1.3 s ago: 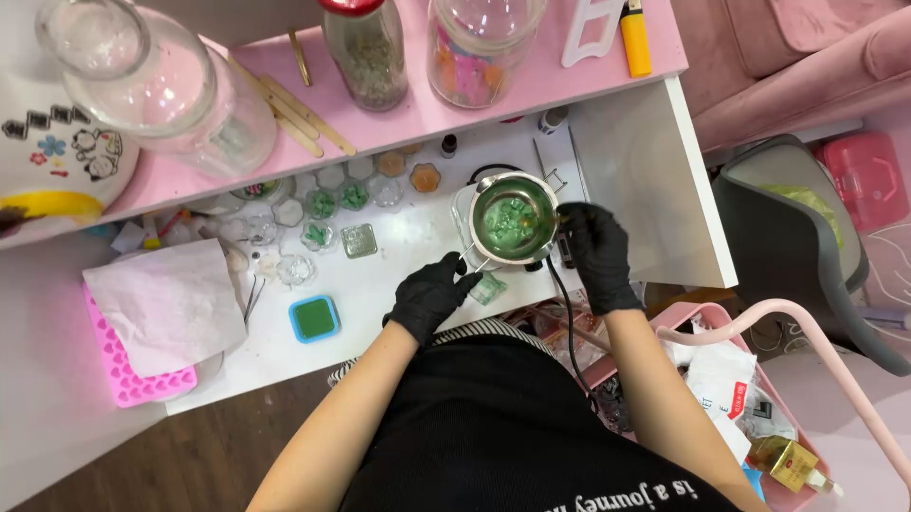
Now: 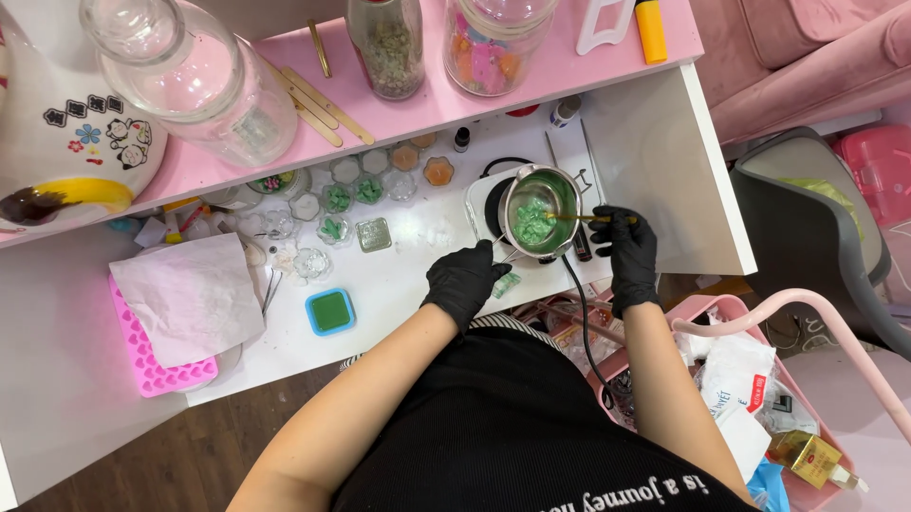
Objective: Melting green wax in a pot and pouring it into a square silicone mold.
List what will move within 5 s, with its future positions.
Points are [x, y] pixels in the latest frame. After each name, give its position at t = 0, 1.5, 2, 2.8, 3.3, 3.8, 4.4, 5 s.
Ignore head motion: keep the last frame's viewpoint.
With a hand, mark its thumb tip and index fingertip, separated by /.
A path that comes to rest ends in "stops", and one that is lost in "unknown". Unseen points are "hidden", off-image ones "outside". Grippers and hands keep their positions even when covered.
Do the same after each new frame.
long gold stirring spoon: [584, 218] [593, 211] [585, 233] [556, 223] [553, 220] [554, 218] [553, 226] [547, 219]
right hand: [616, 213]/[602, 210] [626, 206]/[616, 203] [614, 226]/[599, 225] [582, 226]/[574, 219] [578, 222]/[571, 211] [579, 226]/[571, 212] [571, 233]/[560, 217] [570, 239]/[562, 220]

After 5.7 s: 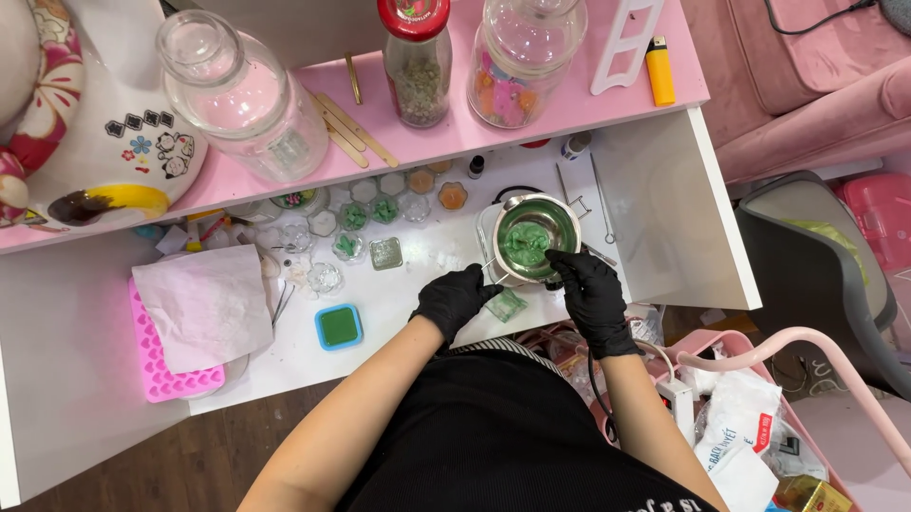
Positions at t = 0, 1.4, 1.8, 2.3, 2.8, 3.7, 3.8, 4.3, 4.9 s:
steel melting pot with wire handle: [537, 239] [537, 237] [535, 236] [534, 235] [533, 233] [528, 233] [529, 234] [555, 181] [555, 181]
long gold stirring spoon: [551, 257] [541, 250] [545, 248] [564, 246] [575, 246] [574, 234] [570, 230] [582, 185] [582, 185]
left hand: [501, 288]/[476, 284] [500, 287]/[477, 283] [500, 286]/[475, 282] [499, 287]/[474, 282] [499, 285]/[473, 281] [459, 299]/[439, 275] [463, 298]/[439, 278] [414, 316]/[419, 310] [477, 380]/[484, 356]
right hand: [560, 267]/[548, 253] [558, 260]/[551, 245] [567, 253]/[555, 241] [587, 245]/[578, 236] [592, 247]/[580, 240] [602, 229]/[590, 225] [592, 228]/[581, 225] [629, 286]/[621, 284] [488, 354]/[488, 342]

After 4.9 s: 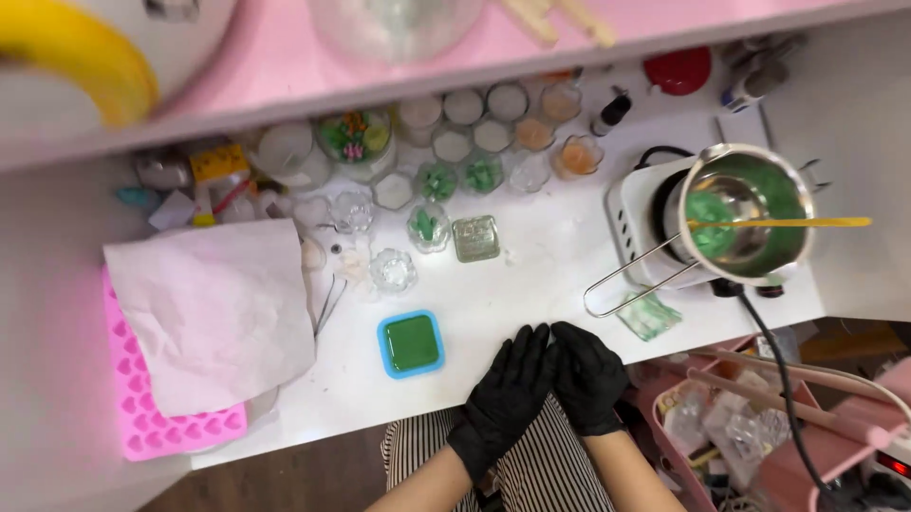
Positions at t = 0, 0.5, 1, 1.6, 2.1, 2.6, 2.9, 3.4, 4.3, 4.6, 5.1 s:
steel melting pot with wire handle: [743, 216] [743, 216] [743, 216] [743, 216] [743, 216] [743, 216] [743, 216] [649, 111] [650, 125] [652, 129] [666, 133]
long gold stirring spoon: [783, 223] [783, 223] [783, 223] [783, 223] [783, 223] [783, 223] [690, 120] [698, 99] [688, 100] [709, 118] [714, 139]
left hand: [536, 379]/[550, 345] [496, 294]/[500, 262] [466, 221]/[475, 189] [482, 319]/[489, 289] [483, 316]/[495, 285] [501, 302]/[486, 245] [528, 217]/[515, 175] [582, 212]/[576, 157] [591, 226]/[591, 175] [595, 227]/[594, 175] [604, 230]/[605, 177]
right hand: [556, 343]/[557, 325] [517, 294]/[513, 275] [611, 219]/[605, 210] [617, 291]/[606, 268] [620, 283]/[603, 270] [731, 210]/[726, 193] [746, 115]/[733, 112] [743, 141]/[719, 140] [716, 129]/[702, 126] [749, 141]/[729, 141] [747, 169]/[728, 166]

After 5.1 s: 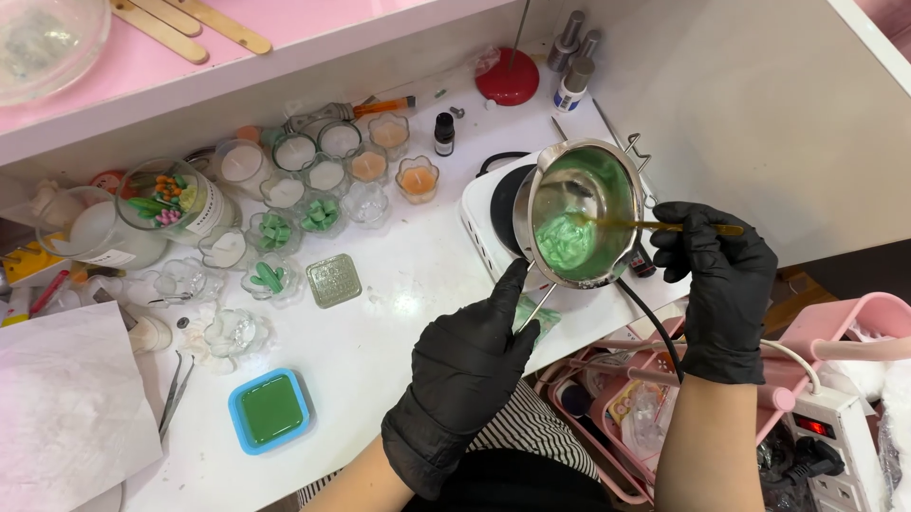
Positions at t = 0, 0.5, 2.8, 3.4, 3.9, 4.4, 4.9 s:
steel melting pot with wire handle: [582, 215] [580, 212] [560, 206] [560, 206] [560, 206] [560, 206] [581, 206]
long gold stirring spoon: [655, 225] [657, 230] [622, 216] stops
digital probe thermometer: [641, 262] [641, 262] hidden [491, 321] [446, 301] [775, 159] [794, 209]
left hand: [532, 333]/[519, 259] [533, 333]/[516, 261] [466, 317]/[458, 257] [446, 359]/[473, 291] [401, 325]/[434, 255] [480, 321]/[467, 265] [534, 331]/[538, 303]

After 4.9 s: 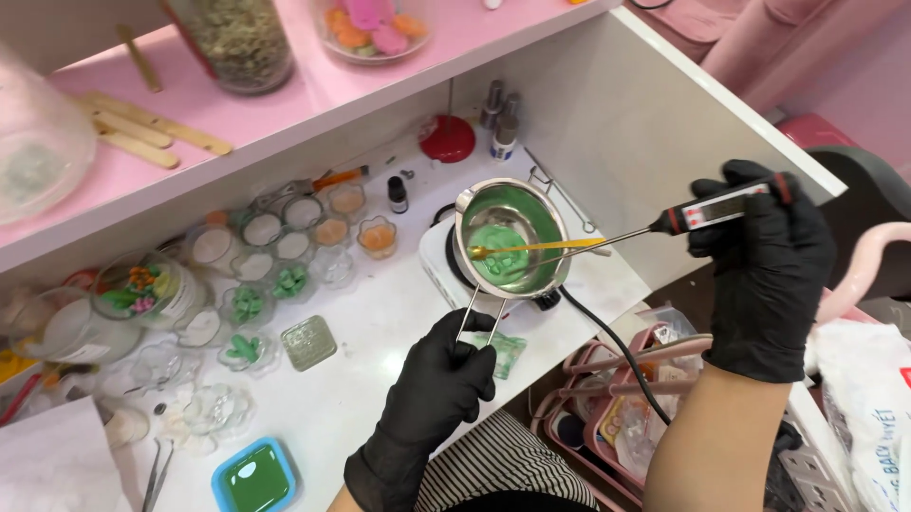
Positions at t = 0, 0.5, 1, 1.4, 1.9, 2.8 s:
steel melting pot with wire handle: [511, 239] [543, 229] [540, 231] [539, 231] [529, 227] [490, 229]
digital probe thermometer: [678, 220] [684, 223] [691, 225] [684, 223] [695, 225] [658, 237]
left hand: [493, 352]/[495, 328] [506, 357]/[506, 320] [506, 353]/[502, 321] [506, 354]/[499, 317] [488, 341]/[490, 313] [483, 355]/[461, 336]
right hand: [763, 193]/[743, 177] [760, 204]/[742, 183] [766, 207]/[749, 188] [761, 204]/[744, 186] [779, 208]/[769, 184] [708, 241]/[732, 230]

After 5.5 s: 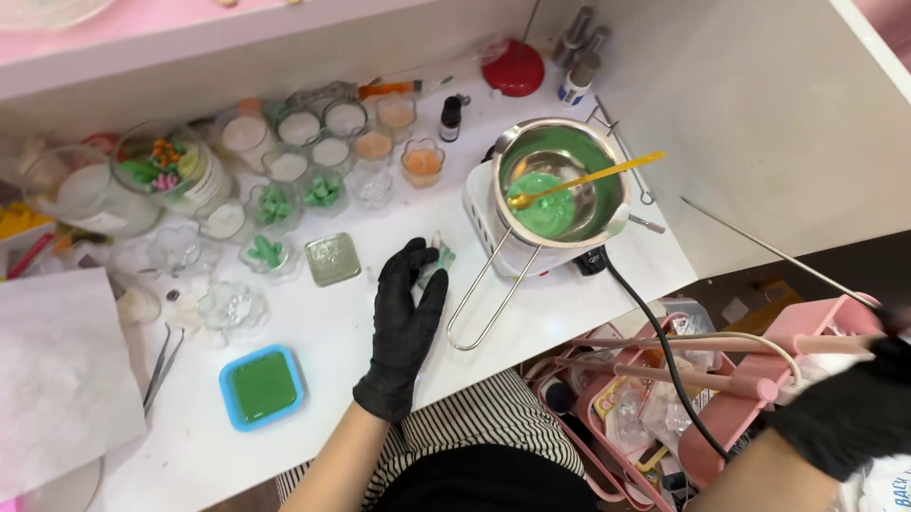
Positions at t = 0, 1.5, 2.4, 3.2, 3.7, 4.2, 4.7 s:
long gold stirring spoon: [587, 179] [610, 162] [615, 160] [580, 180] [607, 161] [601, 177] [583, 194]
digital probe thermometer: [847, 290] [630, 234] stops
right hand: [870, 274]/outside [651, 136]/[631, 134] [655, 120]/[635, 127] [629, 140]/[606, 147] [666, 120]/[639, 132] [663, 126]/[635, 140] [639, 137]/[616, 150]

